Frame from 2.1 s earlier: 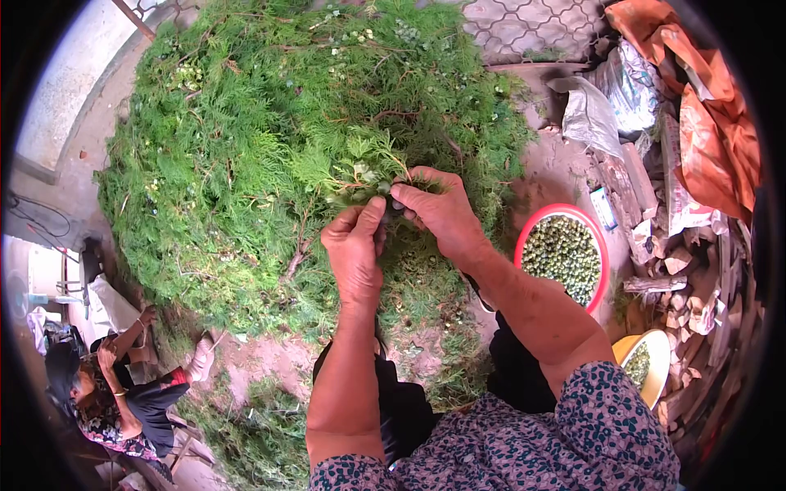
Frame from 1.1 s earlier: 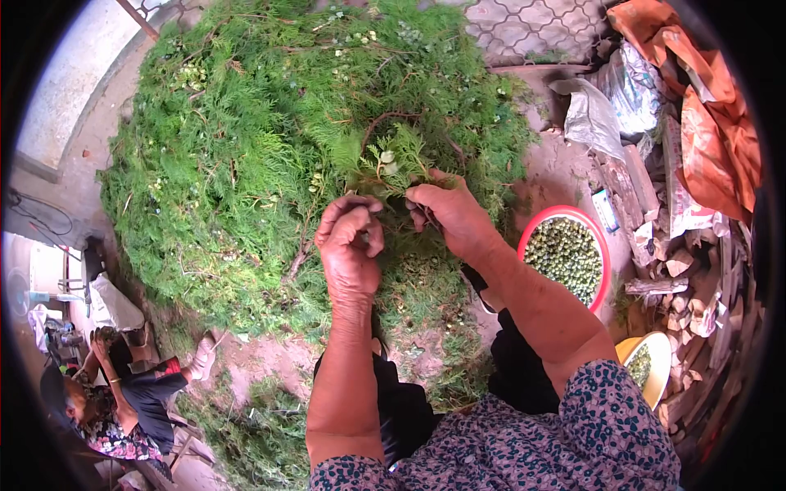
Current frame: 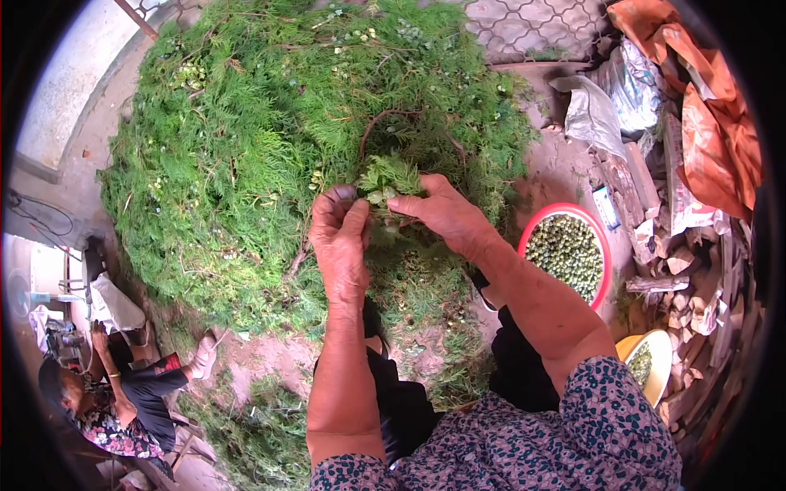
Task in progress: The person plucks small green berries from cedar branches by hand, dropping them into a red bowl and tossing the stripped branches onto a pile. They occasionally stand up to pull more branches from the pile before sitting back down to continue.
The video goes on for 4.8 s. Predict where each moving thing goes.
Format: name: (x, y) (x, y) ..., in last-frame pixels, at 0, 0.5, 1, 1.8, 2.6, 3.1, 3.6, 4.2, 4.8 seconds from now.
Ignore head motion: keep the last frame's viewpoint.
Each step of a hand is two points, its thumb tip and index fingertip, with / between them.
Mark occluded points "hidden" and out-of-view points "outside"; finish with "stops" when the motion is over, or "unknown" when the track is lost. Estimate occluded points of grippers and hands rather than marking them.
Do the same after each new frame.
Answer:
small cedar sprig with berries: (388, 182) (392, 188) (401, 191) (388, 187) (392, 176) (394, 171) (394, 176) (398, 170) (392, 183)
left hand: (366, 204)/(354, 189) (394, 215)/(386, 209) (364, 198)/(368, 195) (326, 200)/(335, 202) (391, 201)/(392, 207) (332, 201)/(345, 201) (380, 199)/(381, 202) (342, 201)/(345, 195) (376, 203)/(374, 202)
right hand: (389, 201)/(385, 196) (401, 210)/(393, 207) (402, 200)/(394, 199) (405, 179)/(399, 174) (395, 205)/(392, 194) (406, 188)/(406, 184) (392, 198)/(397, 198) (399, 184)/(397, 177) (399, 196)/(396, 195)

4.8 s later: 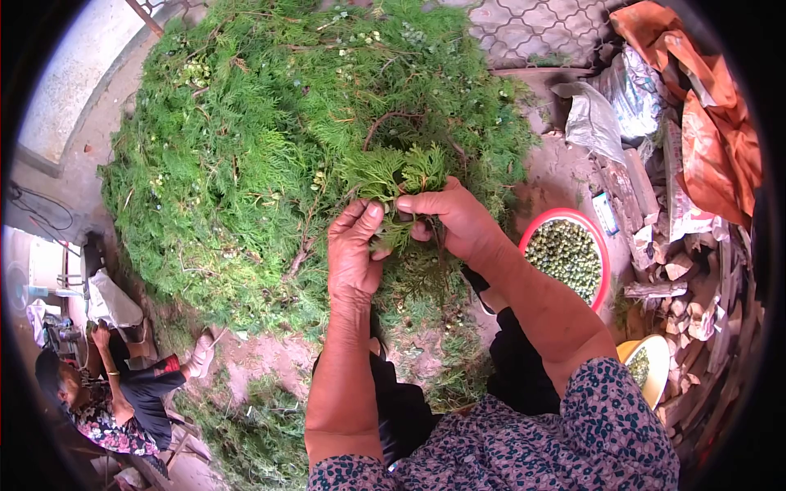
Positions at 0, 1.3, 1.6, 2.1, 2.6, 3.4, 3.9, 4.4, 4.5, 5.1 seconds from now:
small cedar sprig with berries: (395, 184) (392, 200) hidden hidden hidden hidden hidden hidden hidden hidden
handful of green berries: hidden (331, 243) (405, 248) (526, 244) hidden hidden hidden hidden hidden hidden
leafy cedar branch bunch: hidden hidden hidden hidden hidden hidden (456, 216) (491, 281) (480, 331) (494, 396)
left hand: (379, 204)/(377, 203) (293, 230)/(322, 219) (383, 227)/(407, 221) (378, 219)/(390, 207) (463, 229)/(471, 214) (354, 215)/(370, 213) (366, 220)/(372, 218) (418, 301)/(421, 284) (418, 332)/(427, 311) (418, 428)/(421, 418)
right hand: (402, 197)/(399, 196) (368, 229)/(359, 228) (415, 212)/(391, 220) (531, 222)/(527, 226) (552, 238)/(538, 238) (494, 235)/(497, 232) (480, 221)/(476, 217) (510, 318)/(493, 306) (501, 359)/(480, 355) (509, 412)/(483, 406)

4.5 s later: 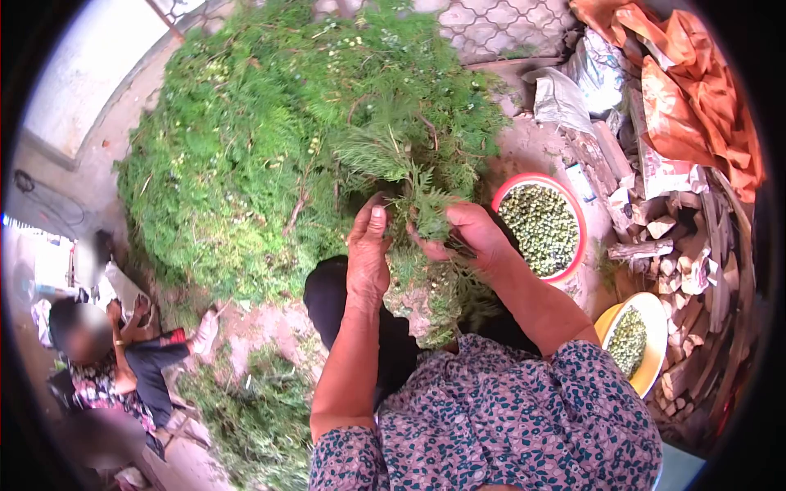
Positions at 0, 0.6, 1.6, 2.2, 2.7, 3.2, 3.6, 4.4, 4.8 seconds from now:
leafy cedar branch bunch: (411, 184) (437, 248) (438, 236) (433, 233) (440, 227) (430, 222) (426, 223) (422, 216) (443, 202)
left hand: (376, 207)/(387, 204) (381, 298)/(384, 290) (327, 273)/(334, 253) (408, 315)/(407, 304) (409, 287)/(401, 280) (421, 296)/(416, 288) (386, 299)/(397, 300) (413, 301)/(416, 298) (366, 289)/(373, 286)
right hand: (434, 210)/(418, 208) (447, 252)/(427, 253) (423, 271)/(413, 268) (421, 247)/(413, 249) (425, 249)/(419, 249) (421, 257)/(414, 254) (423, 259)/(412, 256) (428, 242)/(413, 239) (451, 221)/(443, 213)

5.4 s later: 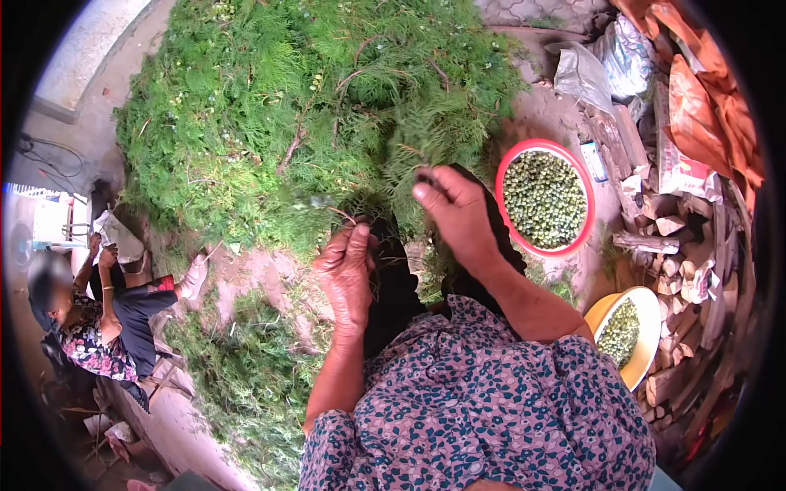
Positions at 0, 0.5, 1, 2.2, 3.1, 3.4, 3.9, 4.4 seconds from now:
leafy cedar branch bunch: (432, 153) (424, 170) (426, 172) (422, 176) (438, 171) (451, 161) (438, 163) (415, 193)
left hand: (364, 229)/(366, 225) (411, 245)/(411, 224) (378, 216)/(375, 207) (383, 217)/(382, 209) (416, 242)/(418, 235) (358, 237)/(372, 227) (350, 225)/(358, 218) (395, 209)/(384, 201)
right hand: (417, 191)/(418, 184) (414, 196)/(411, 187) (415, 201)/(416, 178) (411, 200)/(409, 201) (416, 179)/(419, 188) (439, 162)/(443, 180) (411, 191)/(424, 204) (392, 241)/(395, 225)

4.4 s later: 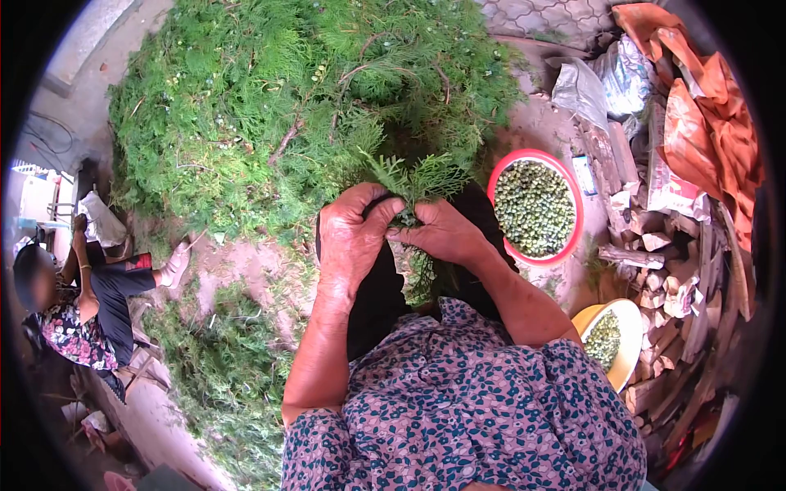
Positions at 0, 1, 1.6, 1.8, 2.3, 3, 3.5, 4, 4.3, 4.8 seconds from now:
leafy cedar branch bunch: (418, 190) (402, 207) (392, 198) (393, 202) (391, 194) (386, 206) (381, 206) (379, 201) (375, 202) (371, 197)
left hand: (398, 204)/(386, 196) (381, 224)/(382, 199) (376, 223)/(376, 209) (347, 210)/(343, 199) (365, 220)/(365, 215) (386, 231)/(383, 225) (377, 231)/(376, 242) (359, 226)/(362, 218) (374, 229)/(375, 222) (351, 234)/(354, 215)
right hand: (390, 238)/(393, 222) (394, 258)/(402, 248) (392, 250)/(396, 242) (392, 249)/(395, 243) (388, 238)/(387, 230) (389, 246)/(391, 224) (395, 226)/(390, 224) (393, 218)/(399, 229) (392, 224)/(409, 233) (389, 218)/(398, 232)

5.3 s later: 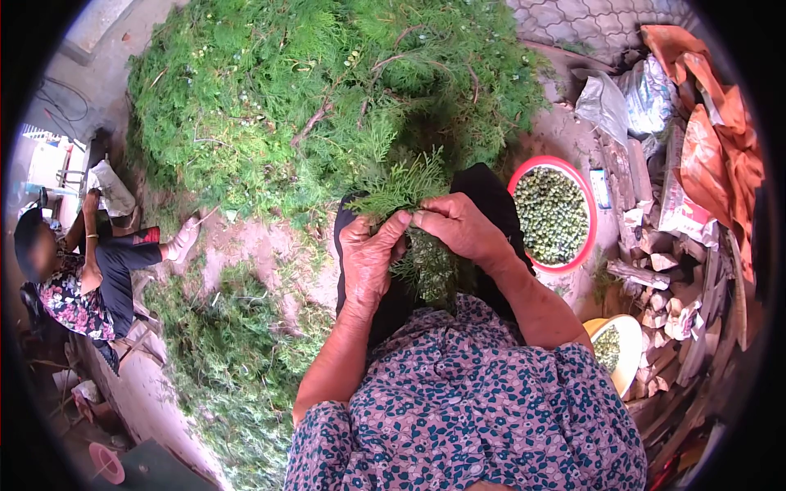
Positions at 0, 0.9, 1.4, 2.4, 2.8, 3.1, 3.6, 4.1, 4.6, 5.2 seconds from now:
leafy cedar branch bunch: (405, 196) (390, 198) (382, 183) (461, 130) hidden hidden hidden hidden hidden hidden
handful of green berries: hidden hidden (339, 217) (383, 241) (380, 248) (362, 243) (359, 202) (491, 199) (557, 201) hidden
left hand: (406, 215)/(401, 210) (373, 199)/(366, 204) (334, 185)/(339, 188) (381, 218)/(384, 210) (367, 213)/(374, 220) (349, 220)/(353, 209) (314, 183)/(349, 173) (544, 147)/(536, 134) (536, 147)/(540, 154) (416, 138)/(432, 141)
right hand: (418, 218)/(428, 231) (410, 229)/(415, 242) (423, 203)/(412, 188) (479, 105)/(475, 102) (196, 467)/(174, 459) (296, 156)/(294, 172) (429, 166)/(424, 159) (520, 141)/(504, 136) (582, 193)/(565, 192) (561, 242)/(559, 242)

